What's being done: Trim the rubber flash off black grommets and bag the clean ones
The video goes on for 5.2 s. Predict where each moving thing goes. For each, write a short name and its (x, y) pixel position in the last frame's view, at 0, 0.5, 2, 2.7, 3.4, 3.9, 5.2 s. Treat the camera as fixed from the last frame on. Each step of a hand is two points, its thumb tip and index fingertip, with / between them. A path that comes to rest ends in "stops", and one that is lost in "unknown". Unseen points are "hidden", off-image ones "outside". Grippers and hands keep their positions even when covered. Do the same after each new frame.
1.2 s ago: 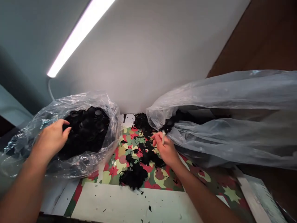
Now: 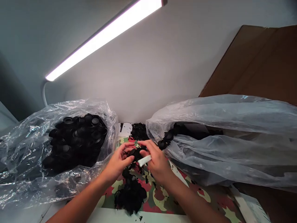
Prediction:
white-handled trimming tool: (145, 160) (135, 174) (148, 176) (193, 180) (167, 188) (165, 191) (173, 164)
black ribbed rubber grommet: (135, 154) (134, 161) (135, 158) (136, 161) stops
left hand: (137, 157)/(136, 146) (135, 165)/(140, 165) (140, 163)/(139, 152) (141, 163)/(139, 160) (139, 162)/(138, 163) (141, 164)/(139, 164) (143, 166)/(140, 160)
right hand: (143, 149)/(137, 147) (136, 160)/(138, 166) (147, 159)/(146, 167) (164, 153)/(147, 157) (143, 165)/(143, 171) (146, 161)/(142, 163) (151, 153)/(151, 158)

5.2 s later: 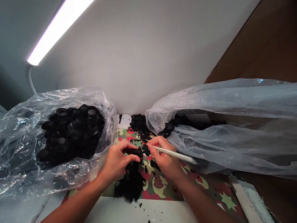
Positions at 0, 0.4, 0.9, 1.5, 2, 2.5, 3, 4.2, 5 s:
white-handled trimming tool: (173, 154) (154, 145) (158, 147) (160, 160) (138, 166) (141, 176) (138, 187) (157, 152) (170, 146)
black ribbed rubber grommet: (134, 152) (136, 151) (137, 146) (139, 148) (136, 151) (135, 153) (137, 152) (138, 151) (136, 146)
left hand: (141, 157)/(138, 151) (143, 157)/(138, 148) (138, 149)/(134, 144) (136, 151)/(135, 143) (136, 155)/(140, 146) (141, 154)/(143, 155) (141, 143)/(138, 151) (142, 157)/(138, 148) (132, 144)/(135, 142)
right hand: (150, 144)/(150, 149) (140, 149)/(144, 157) (143, 145)/(145, 154) (153, 146)/(143, 143) (140, 149)/(141, 153) (141, 152)/(142, 162) (140, 156)/(143, 169) (141, 149)/(143, 155) (156, 138)/(158, 153)

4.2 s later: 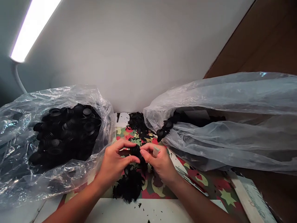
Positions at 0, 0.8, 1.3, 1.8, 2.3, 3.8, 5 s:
white-handled trimming tool: (155, 152) (169, 146) (166, 149) (162, 154) (157, 122) (294, 118) (157, 170)
black ribbed rubber grommet: (135, 151) (133, 146) (71, 123) hidden hidden hidden hidden
clump of black rubber trimmings: (129, 186) (129, 186) (129, 186) (129, 186) (129, 186) (136, 126) hidden
strip of untrimmed black grommets: (167, 126) (167, 126) (167, 126) (167, 126) (167, 123) (228, 142) (143, 182)
left hand: (140, 158)/(136, 148) (129, 145)/(133, 142) (77, 125)/(82, 120) (38, 112)/(46, 109) (126, 142)/(127, 135) (143, 113)/(141, 113) (134, 153)/(131, 148)
right hand: (139, 150)/(141, 156) (154, 137)/(156, 153) unknown

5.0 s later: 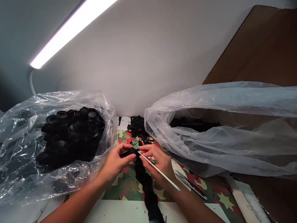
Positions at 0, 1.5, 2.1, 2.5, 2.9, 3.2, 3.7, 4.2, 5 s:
white-handled trimming tool: (159, 171) (160, 163) (135, 177) (135, 177) (141, 180) (131, 205) (148, 165) (157, 159) (144, 175)
strip of untrimmed black grommets: (146, 183) (147, 181) (150, 191) (150, 190) (151, 191) (152, 199) (151, 189) stops
black ribbed rubber grommet: (129, 154) (128, 151) (131, 158) (132, 158) (131, 159) (125, 147) (134, 148) (136, 150) (132, 159)
left hand: (137, 154)/(133, 150) (134, 151)/(133, 144) (138, 165)/(138, 163) (131, 165)/(137, 161) (128, 163)/(135, 163) (130, 139)/(129, 146) (139, 153)/(137, 144) (138, 153)/(137, 145) (129, 165)/(137, 139)
right hand: (142, 155)/(141, 158) (150, 150)/(144, 149) (133, 160)/(135, 161) (133, 161)/(135, 162) (137, 162)/(140, 170) (130, 171)/(134, 178) (138, 152)/(139, 161) (142, 150)/(142, 158) (136, 157)/(134, 152)

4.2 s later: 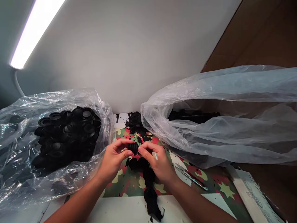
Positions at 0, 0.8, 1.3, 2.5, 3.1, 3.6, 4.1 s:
white-handled trimming tool: (155, 155) (142, 172) (135, 175) (128, 183) (138, 179) (139, 155) (154, 149)
black ribbed rubber grommet: (133, 148) (129, 157) (130, 156) (124, 146) (129, 154) (130, 157) (128, 150)
left hand: (135, 151)/(133, 143) (127, 163)/(133, 137) (134, 162)/(136, 156) (124, 146)/(124, 138) (134, 154)/(132, 152) (133, 159)/(134, 158) (134, 155)/(129, 146)
right hand: (139, 148)/(140, 156) (134, 155)/(131, 150) (135, 156)/(135, 161) (126, 165)/(134, 166) (138, 153)/(131, 151) (145, 145)/(143, 150) (143, 146)/(144, 155)

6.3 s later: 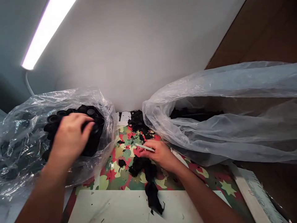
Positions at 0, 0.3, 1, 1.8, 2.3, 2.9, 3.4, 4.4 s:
white-handled trimming tool: (145, 147) (139, 155) (169, 134) (160, 165) (161, 166) (158, 146) (149, 158) (143, 173)
strip of untrimmed black grommets: (150, 178) (149, 179) (141, 179) (137, 179) (138, 179) (138, 179) (138, 174) (139, 177)
left hand: (94, 125)/(93, 128) (125, 154)/(132, 154) (140, 149)/(140, 143) (138, 155)/(138, 139) (138, 156)/(138, 140) (139, 155)/(137, 138) (136, 149)/(138, 139) (134, 158)/(142, 148)
right hand: (139, 156)/(140, 157) (138, 155)/(140, 159) (155, 133)/(148, 143) (142, 153)/(141, 155) (142, 153)/(135, 153) (152, 143)/(152, 148) (144, 145)/(141, 143) (138, 154)/(143, 161)

